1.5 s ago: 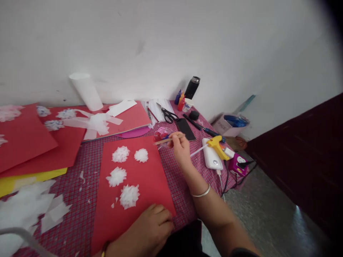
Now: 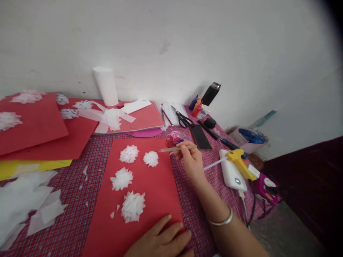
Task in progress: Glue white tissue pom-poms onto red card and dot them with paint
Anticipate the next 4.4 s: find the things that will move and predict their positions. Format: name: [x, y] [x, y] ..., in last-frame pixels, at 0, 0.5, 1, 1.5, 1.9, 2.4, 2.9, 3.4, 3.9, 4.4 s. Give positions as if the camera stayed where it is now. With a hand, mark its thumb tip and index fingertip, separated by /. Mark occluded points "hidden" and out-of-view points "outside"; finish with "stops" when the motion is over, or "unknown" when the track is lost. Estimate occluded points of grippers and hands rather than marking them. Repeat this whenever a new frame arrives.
wooden craft stick: [176, 148] [174, 149] [169, 151] [191, 143] [186, 144] [167, 152] [167, 152] [162, 155] [187, 144] [186, 144]
left hand: outside/[192, 251] [187, 253]/[190, 247] [188, 255]/[189, 248] [183, 254]/[189, 246] [184, 255]/[188, 247] [186, 251]/[189, 246] [185, 253]/[189, 245] stops
right hand: [182, 145]/[177, 147] [176, 147]/[172, 148] [170, 150]/[165, 151] [193, 140]/[188, 141] [186, 141]/[182, 143] [169, 151]/[164, 152] [166, 153]/[161, 153] [166, 152]/[162, 153] [188, 142]/[184, 142] [187, 142]/[183, 143]

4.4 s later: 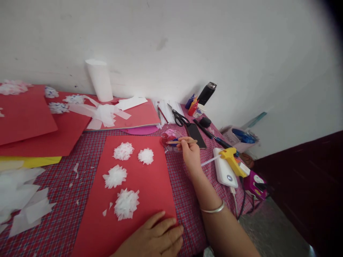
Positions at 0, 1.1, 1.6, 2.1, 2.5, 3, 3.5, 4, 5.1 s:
wooden craft stick: [181, 142] [157, 154] [166, 151] [184, 142] [183, 144] [176, 146] [167, 148] [161, 154] [179, 144]
right hand: [182, 140]/[178, 141] [161, 152]/[156, 154] [167, 148]/[164, 150] [184, 140]/[182, 141] [183, 141]/[180, 142] [177, 143]/[173, 144] [166, 149]/[162, 149] [162, 154]/[157, 156] [178, 142]/[173, 143]

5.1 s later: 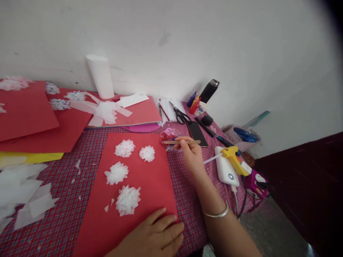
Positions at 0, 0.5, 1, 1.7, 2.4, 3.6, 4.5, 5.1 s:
wooden craft stick: [181, 142] [167, 149] [174, 145] [183, 142] [174, 148] [179, 142] [171, 148] [168, 151]
right hand: [180, 140]/[174, 141] [164, 151]/[157, 151] [171, 146]/[165, 147] [181, 139]/[176, 144] [171, 146]/[165, 149] [179, 140]/[175, 141] [170, 145]/[166, 149] [168, 147]/[164, 150]

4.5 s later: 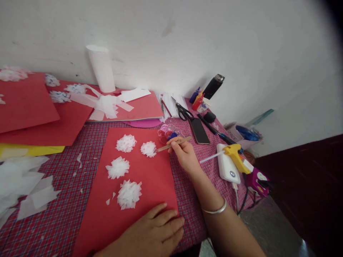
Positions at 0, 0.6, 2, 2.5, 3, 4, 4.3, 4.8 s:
wooden craft stick: [173, 144] [171, 147] [183, 140] [171, 147] [173, 146] [178, 140] [186, 138] [181, 138]
right hand: [172, 142]/[168, 145] [170, 143]/[166, 146] [180, 137]/[176, 140] [168, 143]/[165, 147] [170, 143]/[166, 146] [176, 139]/[172, 140] [185, 134]/[181, 137] [178, 137]/[174, 138]

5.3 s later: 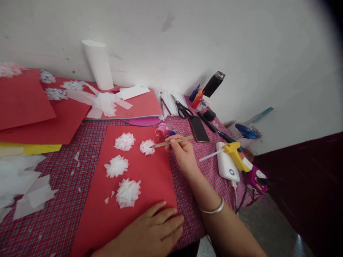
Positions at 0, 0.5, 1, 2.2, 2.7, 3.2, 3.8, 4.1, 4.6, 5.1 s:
wooden craft stick: [172, 142] [176, 139] [182, 137] [171, 143] [174, 139] [182, 136] [178, 137] [178, 136] [173, 139] [166, 143]
left hand: [172, 248]/[183, 230] [172, 248]/[183, 230] [171, 250]/[183, 230] [173, 248]/[184, 229] [172, 250]/[183, 231] [176, 256]/[183, 230] [176, 256]/[184, 230] [176, 256]/[184, 230] [176, 251]/[185, 230] [175, 248]/[184, 230]
right hand: [171, 139]/[167, 141] [172, 137]/[168, 139] [179, 134]/[176, 136] [168, 139]/[164, 141] [172, 138]/[168, 140] [180, 134]/[177, 136] [176, 135]/[173, 136] [175, 135]/[172, 136] [170, 138]/[164, 137] [161, 144]/[155, 144]

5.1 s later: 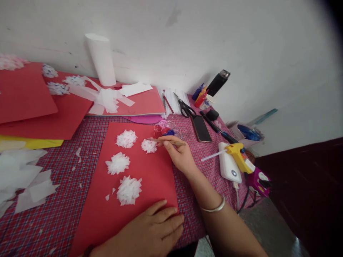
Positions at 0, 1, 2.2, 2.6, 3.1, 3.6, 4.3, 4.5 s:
wooden craft stick: [168, 141] [175, 137] [172, 143] [185, 137] [181, 138] stops
left hand: [175, 247]/[184, 229] outside/[184, 230] [176, 251]/[185, 228] [178, 253]/[184, 228] outside/[185, 229] stops
right hand: [163, 142]/[158, 142] [175, 135]/[170, 137] [167, 140]/[163, 144] [179, 134]/[175, 136] [175, 136]/[170, 137] [171, 138]/[167, 139] stops

